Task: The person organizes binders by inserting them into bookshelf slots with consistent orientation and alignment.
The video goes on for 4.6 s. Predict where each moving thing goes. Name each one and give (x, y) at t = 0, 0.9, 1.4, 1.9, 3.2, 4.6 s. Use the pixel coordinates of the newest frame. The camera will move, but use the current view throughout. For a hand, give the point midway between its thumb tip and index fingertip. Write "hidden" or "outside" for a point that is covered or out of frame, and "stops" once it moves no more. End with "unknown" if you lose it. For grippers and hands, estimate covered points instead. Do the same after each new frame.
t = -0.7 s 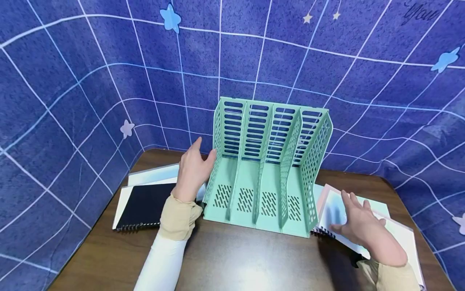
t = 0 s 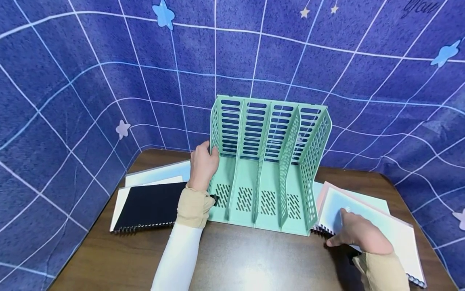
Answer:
translucent gray binder with black rings: (372, 228) hidden hidden (365, 209) (365, 192) (382, 179)

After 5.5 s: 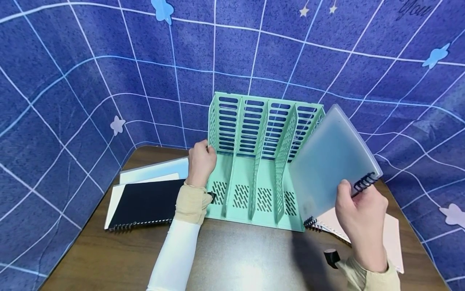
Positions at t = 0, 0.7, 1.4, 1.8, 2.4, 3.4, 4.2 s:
translucent gray binder with black rings: (331, 166) (308, 160) (301, 161) (300, 161) (299, 160) stops
right hand: (342, 188) (314, 179) (303, 179) (300, 177) (294, 174) (288, 170) (285, 166)

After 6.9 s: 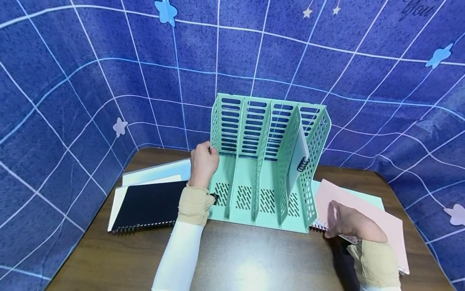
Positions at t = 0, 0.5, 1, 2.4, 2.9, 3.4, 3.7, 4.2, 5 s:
pink spiral notebook: (363, 213) (363, 213) (362, 213) (366, 212) (361, 206) (352, 192) (356, 184) (369, 172) (371, 174)

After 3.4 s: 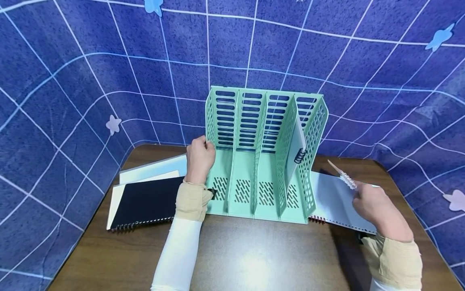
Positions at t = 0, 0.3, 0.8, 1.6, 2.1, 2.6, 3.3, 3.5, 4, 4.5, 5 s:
pink spiral notebook: (350, 183) (355, 175) (367, 162) (369, 165) (384, 155) (395, 150) (380, 148) (369, 149) (347, 148) (340, 147) (327, 148)
right hand: (349, 191) (356, 187) (369, 176) (381, 174) (392, 173) (407, 168) (385, 170) (372, 171) (352, 166) (344, 164) (329, 159)

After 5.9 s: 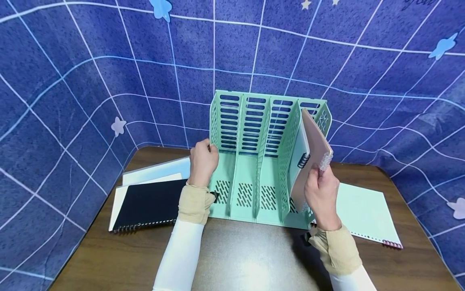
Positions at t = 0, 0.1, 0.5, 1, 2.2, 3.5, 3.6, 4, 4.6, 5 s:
right hand: (311, 162) (310, 162) (304, 163) (301, 166) (299, 169) (297, 175) (298, 175) (303, 162) (322, 159) (342, 162)

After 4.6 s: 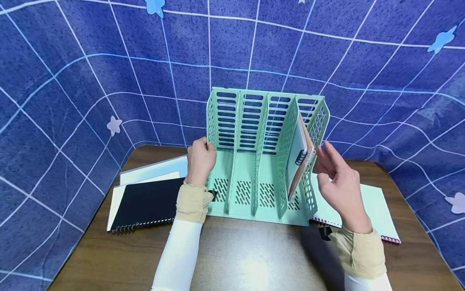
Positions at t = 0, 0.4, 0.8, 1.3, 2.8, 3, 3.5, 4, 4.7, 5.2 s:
mint green spiral notebook: (371, 209) (371, 209) (371, 209) (371, 209) (348, 204) (347, 203) (348, 204) (352, 202) (353, 194) (366, 186)
right hand: (320, 156) (340, 159) (333, 177) (312, 203) (311, 212) (311, 211) (318, 205) (327, 200) (354, 184) (382, 177)

